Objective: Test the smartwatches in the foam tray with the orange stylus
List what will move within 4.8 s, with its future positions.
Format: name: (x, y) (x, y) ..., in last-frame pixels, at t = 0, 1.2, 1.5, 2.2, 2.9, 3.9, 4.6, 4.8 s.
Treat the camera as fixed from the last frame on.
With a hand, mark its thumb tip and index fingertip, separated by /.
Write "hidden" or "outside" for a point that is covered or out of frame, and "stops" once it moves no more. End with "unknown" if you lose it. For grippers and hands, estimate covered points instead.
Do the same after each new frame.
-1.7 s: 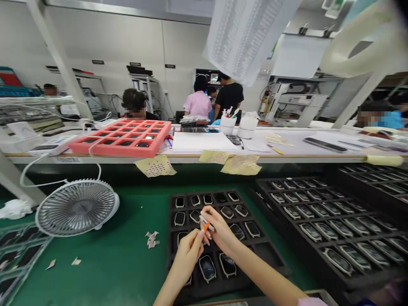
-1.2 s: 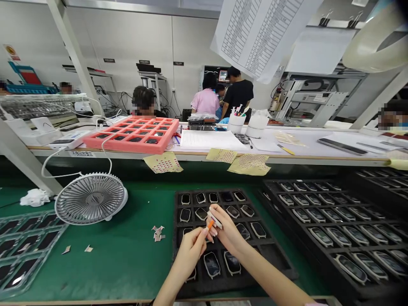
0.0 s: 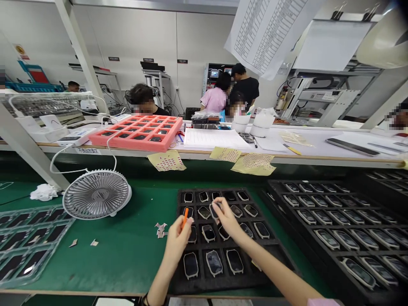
orange stylus: (185, 218) (195, 219) (196, 221) (187, 218) (158, 226) (184, 221) stops
silver smartwatch: (204, 212) (202, 213) (201, 216) (199, 220) (195, 210) hidden hidden hidden
left hand: (192, 218)/(185, 229) (196, 221)/(198, 234) (196, 222)/(198, 235) (194, 218)/(194, 231) (163, 225)/(162, 231) (184, 221)/(188, 233) stops
right hand: (212, 205)/(212, 205) (197, 204)/(199, 207) (196, 206)/(197, 210) (194, 209)/(196, 211) (193, 210)/(191, 210) (183, 206)/(182, 208) (184, 207)/(187, 214) (184, 208)/(186, 211)

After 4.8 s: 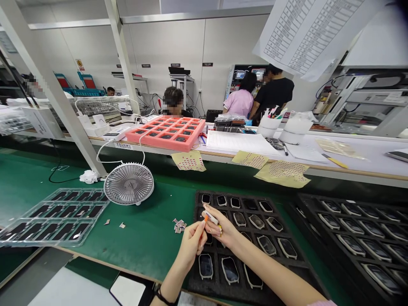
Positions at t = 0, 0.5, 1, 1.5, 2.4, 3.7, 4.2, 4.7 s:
orange stylus: (205, 220) (184, 213) (178, 225) (184, 227) (207, 238) (200, 227) (177, 232) (198, 236)
silver smartwatch: (211, 218) (209, 205) (205, 214) stops
silver smartwatch: (208, 239) (208, 239) (208, 239) (205, 234) (212, 234) (211, 231) (207, 234) (207, 232)
left hand: (206, 220)/(208, 232) (194, 212)/(189, 224) (185, 221)/(180, 233) (186, 228)/(187, 233) (207, 237)/(209, 253) (203, 228)/(203, 241) (184, 229)/(180, 237) (202, 235)/(205, 240)
right hand: (205, 207)/(206, 211) (206, 198)/(204, 198) (205, 218)/(202, 215) (198, 240)/(203, 234) (205, 223)/(206, 228) (206, 219)/(207, 223) (207, 229)/(206, 229) (218, 236)/(216, 227)

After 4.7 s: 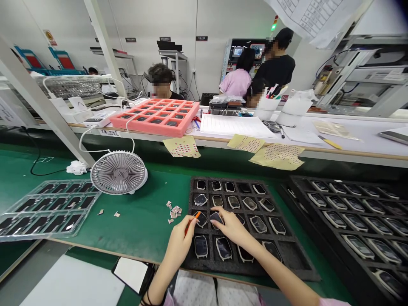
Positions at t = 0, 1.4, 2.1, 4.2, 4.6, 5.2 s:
orange stylus: (193, 221) (209, 215) (173, 217) hidden (179, 210) (238, 225)
left hand: (196, 221)/(199, 225) (214, 217)/(213, 231) (180, 215)/(174, 225) unknown
right hand: (212, 219)/(210, 212) (216, 209)/(217, 212) (234, 212)/(236, 215) (234, 214)/(232, 211) (258, 217)/(256, 213) (252, 214)/(250, 213)

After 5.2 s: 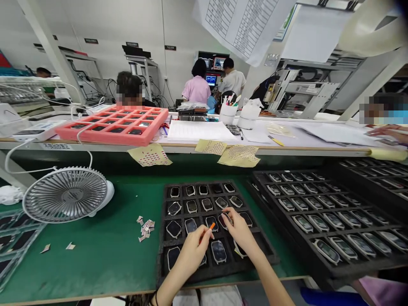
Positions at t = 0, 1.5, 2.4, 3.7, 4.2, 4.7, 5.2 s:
orange stylus: (209, 229) (215, 230) (207, 227) (141, 228) (192, 228) (222, 231) (223, 233)
silver smartwatch: (226, 219) (221, 226) (219, 227) (231, 222) stops
silver smartwatch: (245, 219) (245, 219) (245, 219) hidden (241, 217) (227, 230) (230, 231)
left hand: (211, 230)/(213, 241) (213, 229)/(216, 247) (217, 224)/(216, 234) (145, 227)/(144, 235) (191, 232)/(194, 235) (220, 234)/(222, 250) (224, 235)/(224, 254)
right hand: (222, 215)/(222, 215) (218, 214)/(212, 210) (216, 215)/(215, 201) (233, 219)/(231, 203) (238, 211)/(233, 207) (225, 215)/(222, 221) (226, 217)/(226, 225)

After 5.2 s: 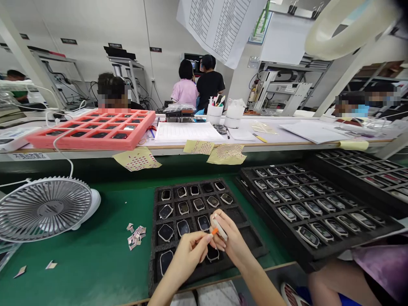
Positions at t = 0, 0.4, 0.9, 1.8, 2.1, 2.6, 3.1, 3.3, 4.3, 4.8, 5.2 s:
orange stylus: (214, 231) (206, 223) (136, 232) (210, 246) (223, 246) (223, 245) (222, 238) (216, 240) (192, 232) (131, 236) (157, 237)
silver smartwatch: (219, 229) (217, 228) (236, 213) (237, 218) stops
silver smartwatch: (233, 243) (233, 243) (233, 243) (230, 243) (227, 242) (229, 242) (227, 240) (224, 241) (211, 237) (231, 245) (236, 250)
left hand: (214, 233)/(215, 252) (212, 228)/(211, 243) (142, 231)/(140, 237) (212, 246)/(216, 255) (221, 247)/(225, 266) (221, 246)/(223, 266) (221, 237)/(221, 256) (226, 237)/(221, 250) (200, 231)/(193, 244) (137, 236)/(134, 239) (159, 238)/(161, 241)
right hand: (215, 215)/(215, 223) (214, 215)/(212, 216) (232, 205)/(233, 210) (225, 235)/(226, 240) (225, 226)/(222, 233) (225, 226)/(224, 236) (225, 223)/(224, 229) (222, 224)/(221, 229) (212, 223)/(207, 220) (225, 242)/(222, 240) (203, 247)/(208, 249)

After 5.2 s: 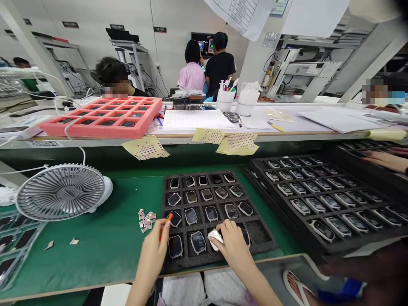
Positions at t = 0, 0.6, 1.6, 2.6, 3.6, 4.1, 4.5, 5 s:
orange stylus: (167, 222) (213, 236) (194, 234) (191, 244) (196, 242) (196, 237) (196, 237) (200, 238)
silver smartwatch: (198, 242) (198, 242) hidden (200, 235) (202, 239) (201, 236) stops
left hand: (169, 224)/(171, 226) (212, 237)/(214, 255) (200, 228)/(198, 242) (189, 245)/(194, 260) (196, 243)/(200, 259) (196, 238)/(203, 251) (197, 237)/(201, 253) (200, 240)/(204, 256)
right hand: (211, 233)/(216, 236) (217, 218)/(216, 223) (213, 223)/(212, 225) (199, 227)/(198, 226) (198, 225)/(196, 221) (197, 224)/(199, 228) (199, 221)/(200, 221) (200, 224)/(198, 221)

